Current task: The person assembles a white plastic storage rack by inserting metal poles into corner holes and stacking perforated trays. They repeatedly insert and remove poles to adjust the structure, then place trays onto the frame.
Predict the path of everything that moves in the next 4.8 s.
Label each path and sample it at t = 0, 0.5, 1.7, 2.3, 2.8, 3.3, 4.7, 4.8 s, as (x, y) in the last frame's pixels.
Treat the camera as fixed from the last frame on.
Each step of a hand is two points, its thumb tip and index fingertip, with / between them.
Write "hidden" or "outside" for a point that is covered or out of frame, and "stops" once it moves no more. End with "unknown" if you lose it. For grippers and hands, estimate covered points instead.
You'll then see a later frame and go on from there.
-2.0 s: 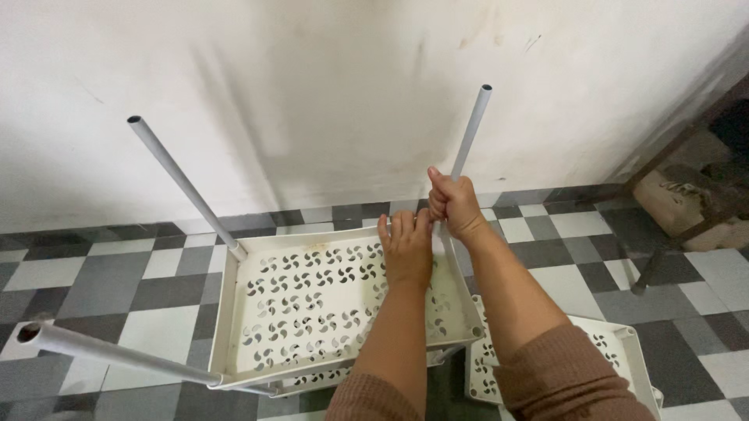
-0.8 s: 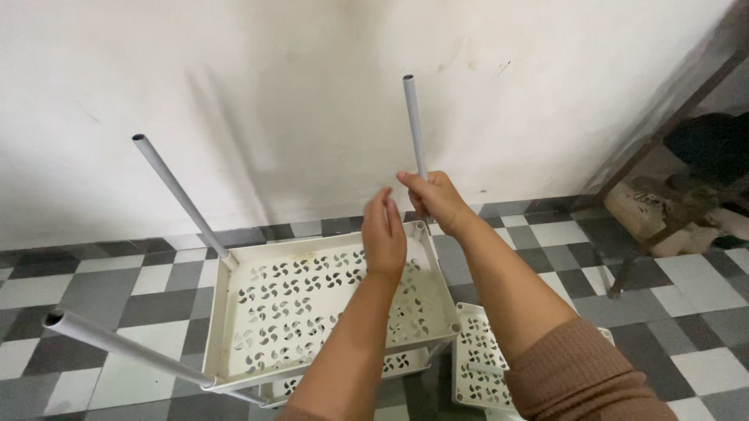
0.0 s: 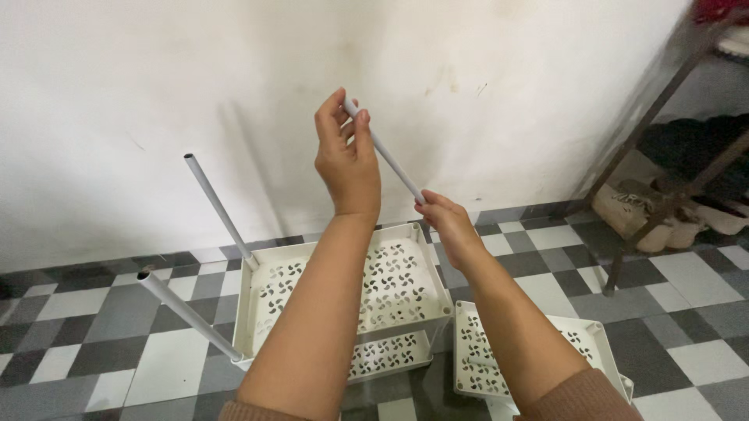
gray metal pole: (385, 154) (481, 164) (536, 354) (527, 349) stops
gray metal pole: (191, 317) (191, 317) (191, 317) (191, 317) (191, 317) (191, 317) (216, 295) (213, 297)
left hand: (362, 113)/(341, 92) (419, 202)/(404, 150) (481, 361)/(484, 330) (489, 359)/(490, 325) (535, 335)/(530, 295) (432, 275)/(414, 237) (219, 307)/(219, 292) (216, 324)/(217, 309)
right hand: (426, 208)/(422, 194) (554, 208)/(571, 168) (587, 391)/(601, 370) (574, 389)/(595, 366) (568, 339)/(590, 311) (492, 275)/(508, 236) (254, 344)/(249, 328) (246, 338)/(244, 320)

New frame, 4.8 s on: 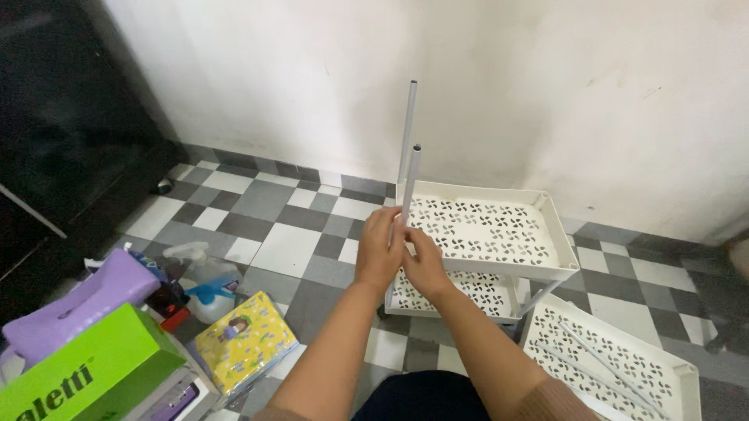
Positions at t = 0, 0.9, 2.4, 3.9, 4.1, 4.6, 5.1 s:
gray metal pole: (407, 199) (419, 206) (383, 180) (641, 202) (721, 246) (646, 369) (615, 384)
left hand: (400, 220)/(401, 210) (418, 253)/(407, 235) (348, 157)/(341, 153) (541, 235)/(534, 181) (615, 269)/(604, 210) (580, 370)/(583, 323) (566, 368)/(566, 330)
right hand: (400, 243)/(400, 230) (422, 184)/(418, 216) (421, 191)/(426, 205) (736, 254)/outside outside outside/(747, 417) outside

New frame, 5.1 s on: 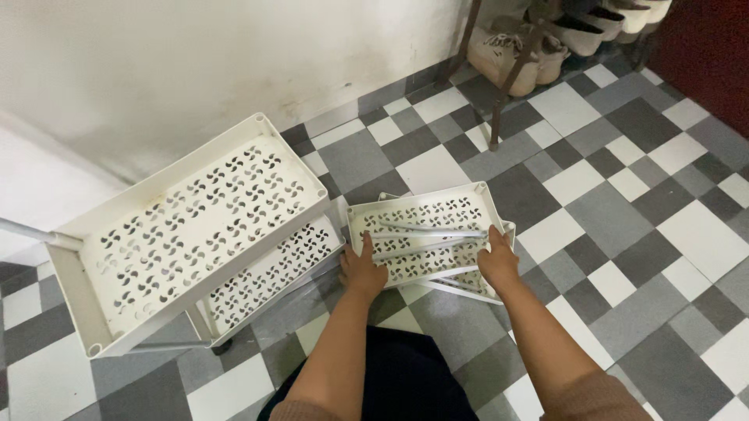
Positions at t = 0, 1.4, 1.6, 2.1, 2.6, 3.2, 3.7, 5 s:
gray metal pole: (427, 246) (398, 260) (398, 260) hidden hidden hidden hidden hidden
gray metal pole: (21, 229) (21, 229) (21, 229) outside outside outside outside outside
left hand: (384, 269)/(367, 233) (58, 277)/(42, 253) (52, 250)/(45, 243) (28, 224)/(22, 216) (20, 222)/(23, 211) (38, 225)/(38, 221) (25, 223)/(23, 212) (23, 220)/(44, 212)
right hand: (483, 251)/(494, 225) (232, 261)/(250, 210) (149, 236)/(159, 192) outside outside outside outside outside

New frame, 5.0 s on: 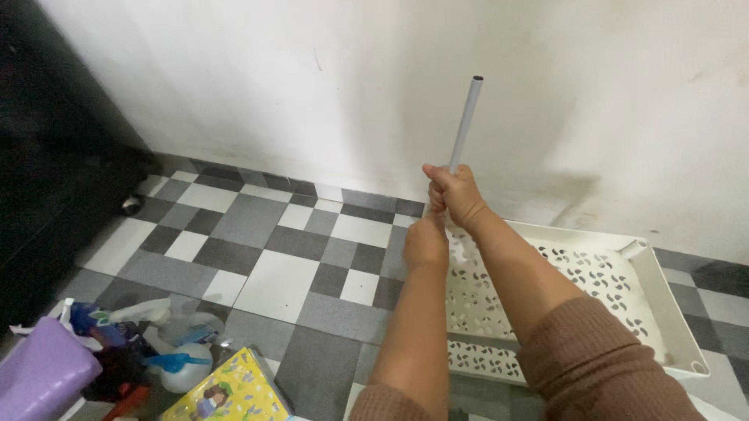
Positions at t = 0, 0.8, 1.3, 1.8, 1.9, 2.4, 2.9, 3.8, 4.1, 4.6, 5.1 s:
gray metal pole: (459, 146) (462, 147) (468, 143) (466, 146) (460, 146) (456, 145) (441, 147) (438, 191) (467, 192) (641, 243) outside
left hand: (438, 212)/(440, 211) (443, 211)/(443, 214) (451, 218)/(445, 216) (447, 202)/(442, 187) (448, 197)/(442, 179) (453, 181)/(444, 178) (458, 155)/(453, 187) (405, 206)/(403, 198) (427, 200)/(423, 184) (515, 251)/(497, 195) outside
right hand: (427, 166)/(448, 185) (433, 165)/(439, 182) (437, 169)/(465, 182) (452, 214)/(448, 208) (440, 221)/(439, 209) (435, 230)/(437, 209) (427, 236)/(442, 205) (489, 201)/(516, 172) (542, 196)/(530, 176) outside outside

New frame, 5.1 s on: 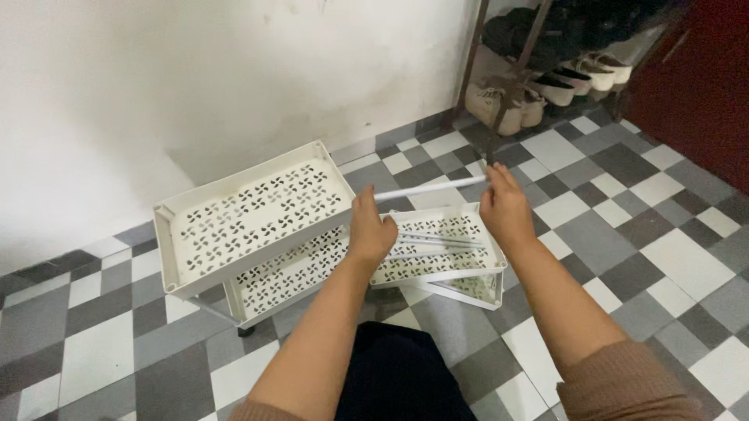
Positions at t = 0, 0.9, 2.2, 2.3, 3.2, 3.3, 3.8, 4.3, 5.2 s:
gray metal pole: (431, 187) (432, 277) hidden hidden hidden hidden hidden hidden hidden
left hand: (386, 217)/(368, 185) (397, 286)/(383, 259) (174, 289)/(147, 288) (172, 287)/(142, 289) (173, 293)/(187, 291) (174, 293)/(187, 289) (174, 295)/(186, 289) (169, 293)/(183, 287) (221, 287)/(187, 296)
right hand: (491, 189)/(489, 170) (476, 268)/(472, 254) (296, 249)/(292, 214) (286, 250)/(281, 220) (230, 267)/(229, 252) (218, 272)/(218, 259) (205, 278)/(213, 267) (201, 277)/(209, 270) (320, 215)/(325, 204)

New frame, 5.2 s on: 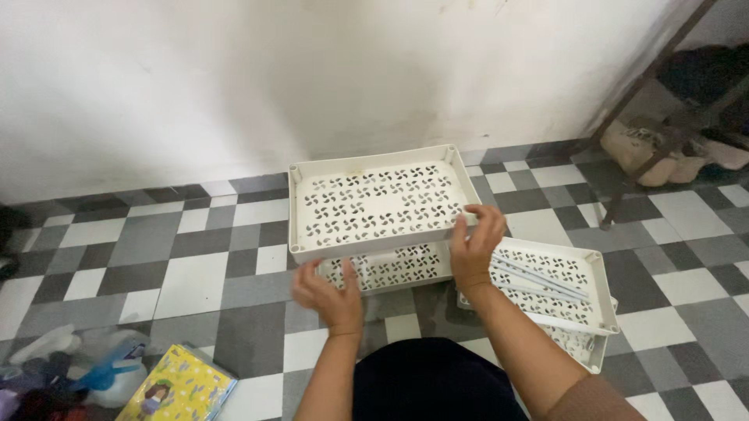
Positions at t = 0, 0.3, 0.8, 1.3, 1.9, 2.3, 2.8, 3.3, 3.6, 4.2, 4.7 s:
white plastic wheeled storage rack: (380, 205) (380, 205) (385, 204) (376, 211) (368, 200) (379, 194) (380, 198) (370, 201) (367, 204) (381, 197) (382, 183)
left hand: (350, 260)/(318, 258) (482, 234)/(475, 220) (489, 228)/(479, 225) (493, 225)/(483, 221) (480, 217)/(470, 215) (483, 224)/(473, 223) (487, 224)/(476, 224) (456, 224)/(427, 243) (446, 251)/(413, 256) (374, 263)/(364, 249) (348, 249)/(351, 246)
right hand: (459, 219)/(466, 210) (486, 236)/(480, 226) (487, 233)/(471, 233) (472, 218)/(456, 219) (477, 218)/(451, 219) (474, 221)/(455, 219) (484, 216)/(456, 217) (437, 247)/(449, 246) (463, 245)/(447, 250) (472, 234)/(459, 228) (453, 230)/(437, 227)

